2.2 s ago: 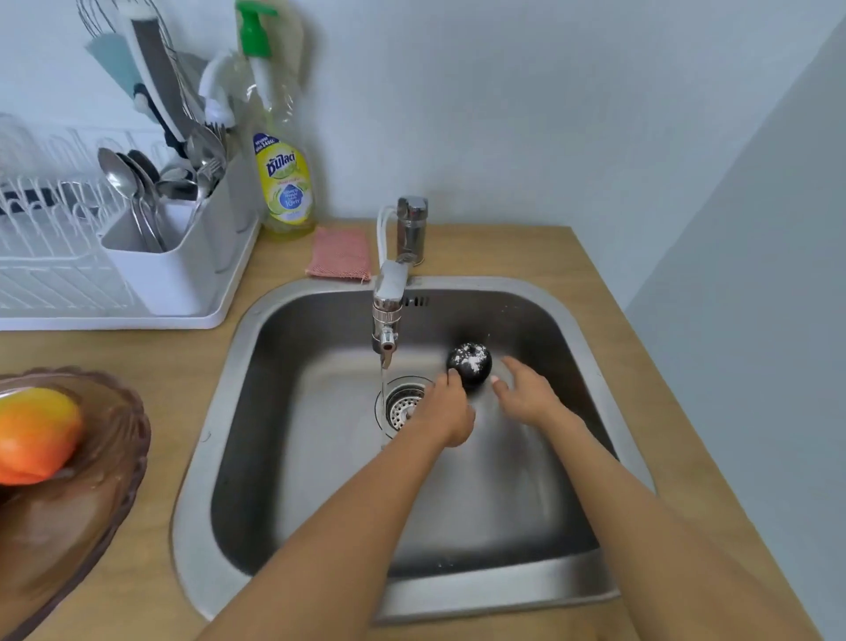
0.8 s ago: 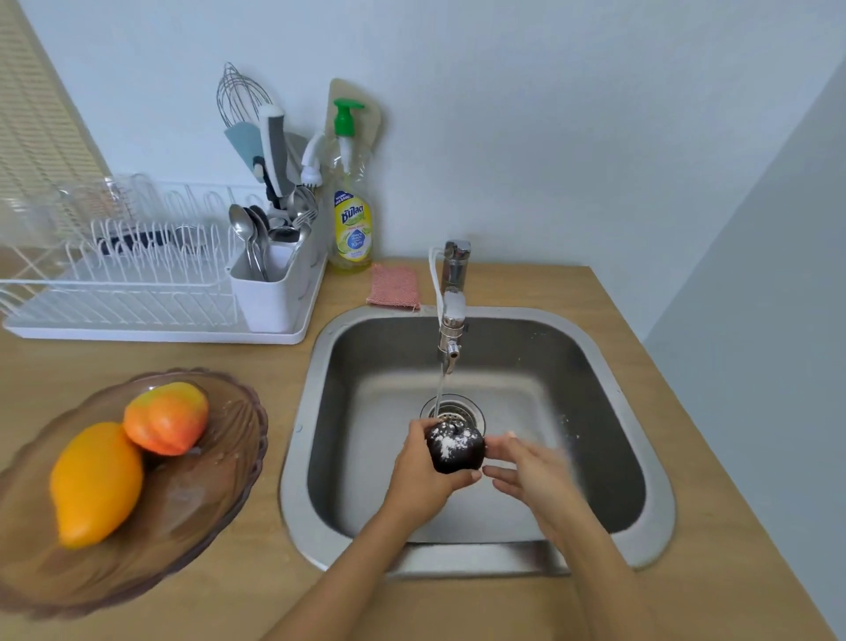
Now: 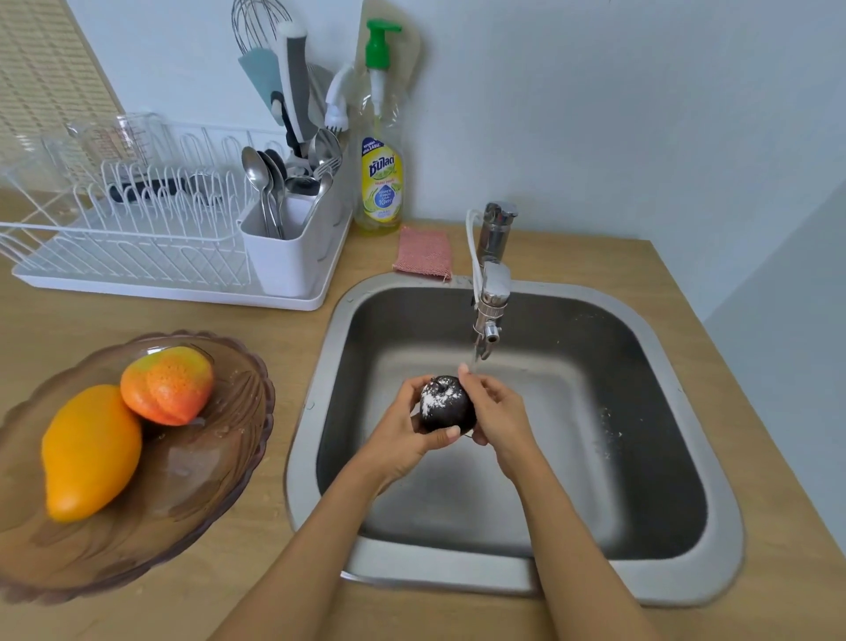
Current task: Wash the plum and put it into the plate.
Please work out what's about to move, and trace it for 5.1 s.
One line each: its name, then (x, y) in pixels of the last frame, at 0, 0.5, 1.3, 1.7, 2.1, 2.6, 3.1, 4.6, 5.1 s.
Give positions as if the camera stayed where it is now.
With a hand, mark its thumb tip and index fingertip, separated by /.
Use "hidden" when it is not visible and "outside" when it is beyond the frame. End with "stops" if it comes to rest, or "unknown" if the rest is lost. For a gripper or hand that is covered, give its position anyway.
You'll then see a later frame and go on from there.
dark purple plum: (447, 404) (447, 410) (444, 403) (461, 393) (466, 398) (474, 403) (466, 413) (465, 419) (460, 407)
left hand: (458, 437)/(440, 385) (457, 443)/(442, 387) (452, 393)/(443, 376) (445, 370)/(459, 370) (446, 368)/(456, 380) (457, 365)/(461, 387) (449, 387)/(461, 395) (443, 385)/(454, 408) (444, 371)/(462, 405)
right hand: (462, 363)/(451, 386) (470, 386)/(455, 394) (464, 376)/(448, 396) (481, 377)/(465, 367) (485, 381)/(466, 373) (495, 387)/(474, 377) (481, 388)/(475, 388) (478, 388)/(475, 396) (455, 407)/(474, 376)

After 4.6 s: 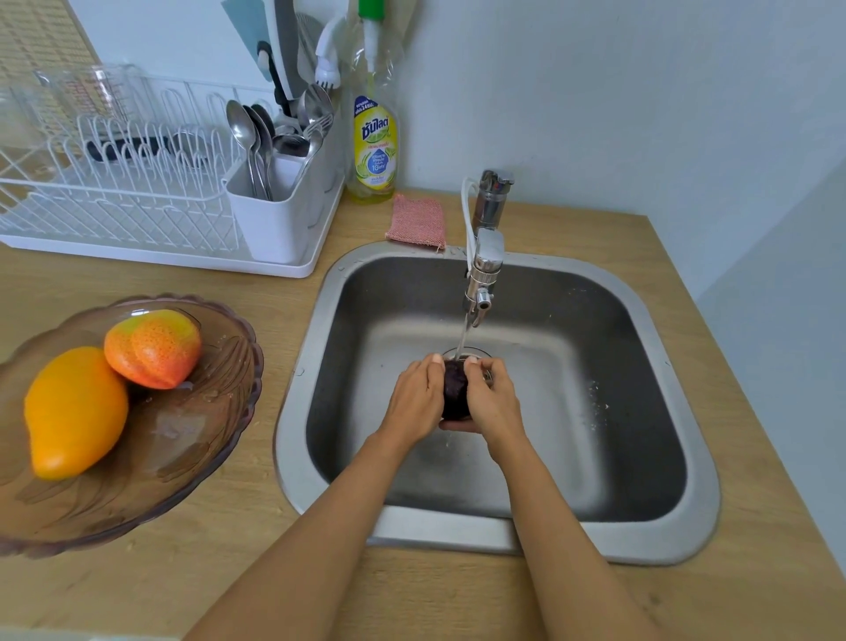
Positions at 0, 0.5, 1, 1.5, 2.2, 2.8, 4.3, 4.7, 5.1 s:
dark purple plum: (455, 389) (451, 377) (458, 378) (453, 370) (453, 381) stops
left hand: (434, 355)/(445, 378) (436, 341)/(453, 375) (450, 359)/(448, 369) (447, 358)/(446, 360) (433, 348)/(439, 371) (454, 364)/(457, 358) (435, 353)/(458, 353) (445, 351)/(452, 362) (440, 358)/(446, 366)
right hand: (469, 358)/(466, 366) (445, 377)/(465, 347) (476, 353)/(466, 357) (475, 354)/(460, 346) (450, 367)/(455, 354) (487, 353)/(478, 366) (485, 355)/(473, 360) (482, 355)/(472, 366) (480, 363)/(467, 370)

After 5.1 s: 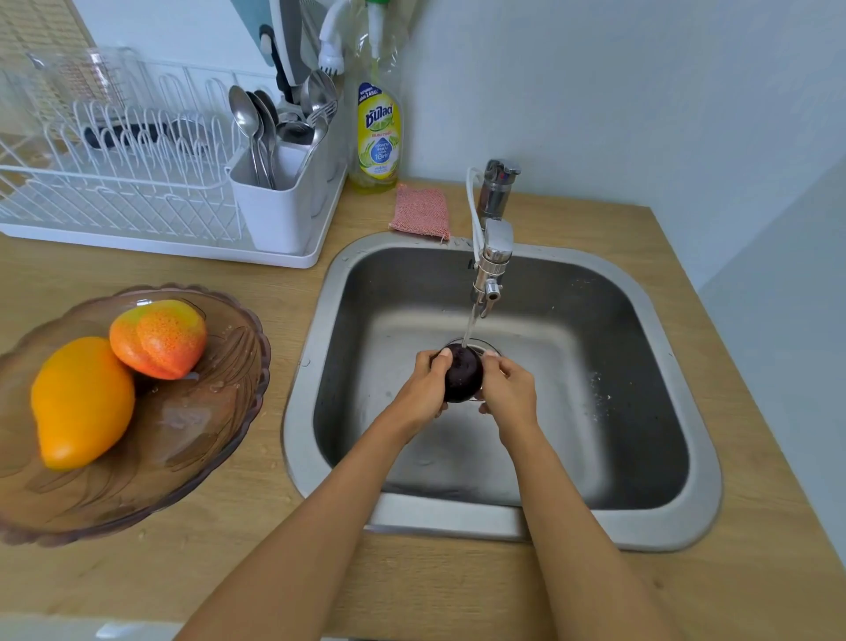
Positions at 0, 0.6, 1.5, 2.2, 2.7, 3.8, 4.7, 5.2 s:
dark purple plum: (461, 373) (448, 369) (478, 363) (465, 371) (463, 376) (462, 383) stops
left hand: (445, 349)/(451, 357) (433, 343)/(445, 365) (458, 332)/(473, 329) (453, 336)/(459, 356) (450, 351)/(455, 356) (454, 359)/(459, 364) (458, 360)/(463, 366) (447, 355)/(449, 364)
right hand: (485, 354)/(472, 361) (464, 348)/(458, 327) (493, 344)/(466, 346) (490, 347)/(466, 354) (510, 342)/(500, 352) (504, 170)/(507, 168) (518, 233)/(519, 229) (484, 374)/(471, 361)

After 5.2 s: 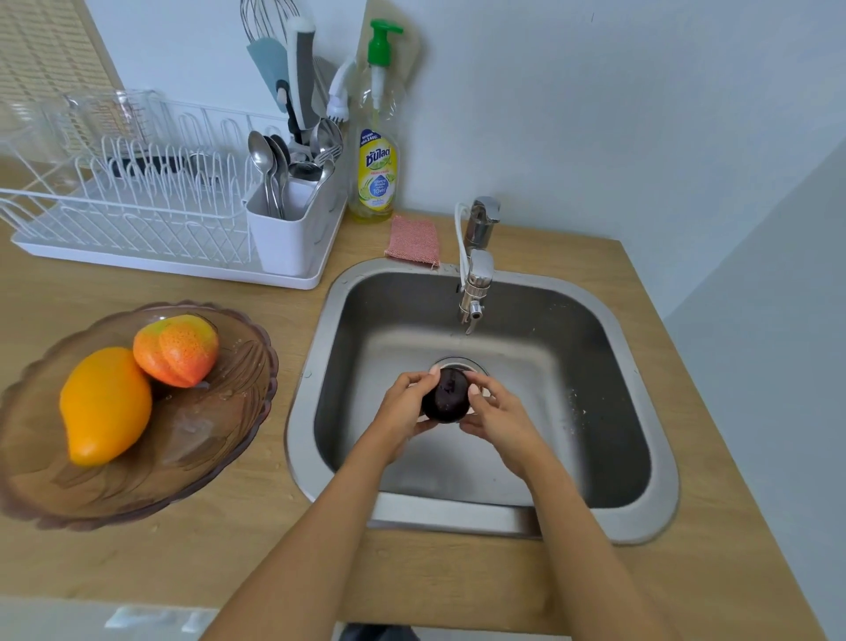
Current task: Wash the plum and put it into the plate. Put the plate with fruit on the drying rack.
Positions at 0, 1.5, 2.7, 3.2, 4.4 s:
dark purple plum: (447, 395) (178, 398) (177, 429) (168, 435) (157, 390)
brown glass plate: (139, 414) (139, 414) (139, 414) (139, 414) (113, 377)
left hand: (436, 369)/(438, 379) (147, 400)/(136, 380) (147, 425)/(140, 400) (94, 396)/(104, 382) outside
right hand: (469, 387)/(458, 376) (217, 376)/(221, 364) (216, 388)/(205, 375) (225, 359)/(220, 353) (221, 383)/(209, 364)

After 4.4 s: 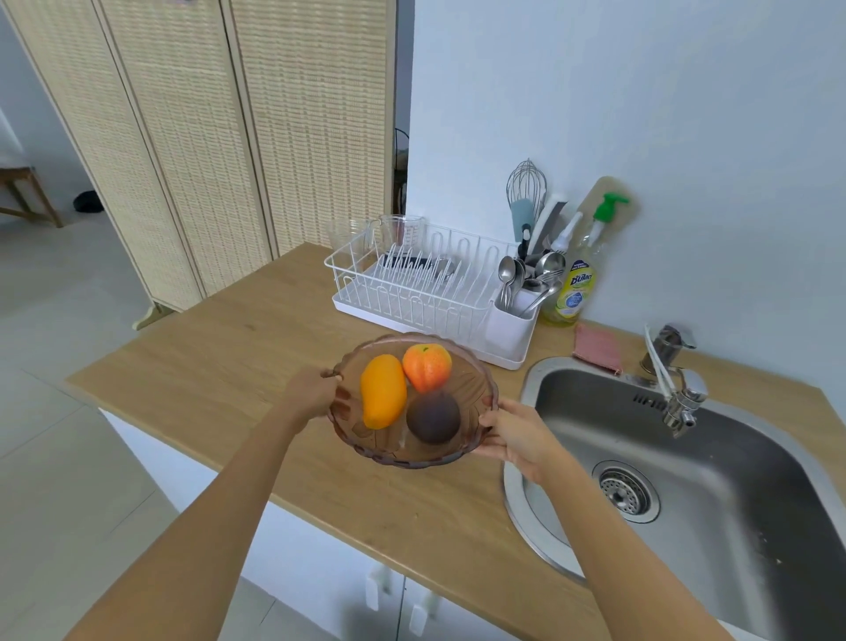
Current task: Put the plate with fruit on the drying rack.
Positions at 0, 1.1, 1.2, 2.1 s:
dark purple plum: (434, 416) (440, 262) (440, 264) (437, 269)
brown glass plate: (412, 400) (432, 248) (433, 249) (432, 255)
left hand: (337, 377)/(344, 390) (377, 245)/(381, 243) (378, 251)/(380, 252) (376, 262)/(381, 263)
right hand: (479, 423)/(469, 408) (471, 277)/(476, 269) (469, 280)/(468, 272) (460, 281)/(461, 279)

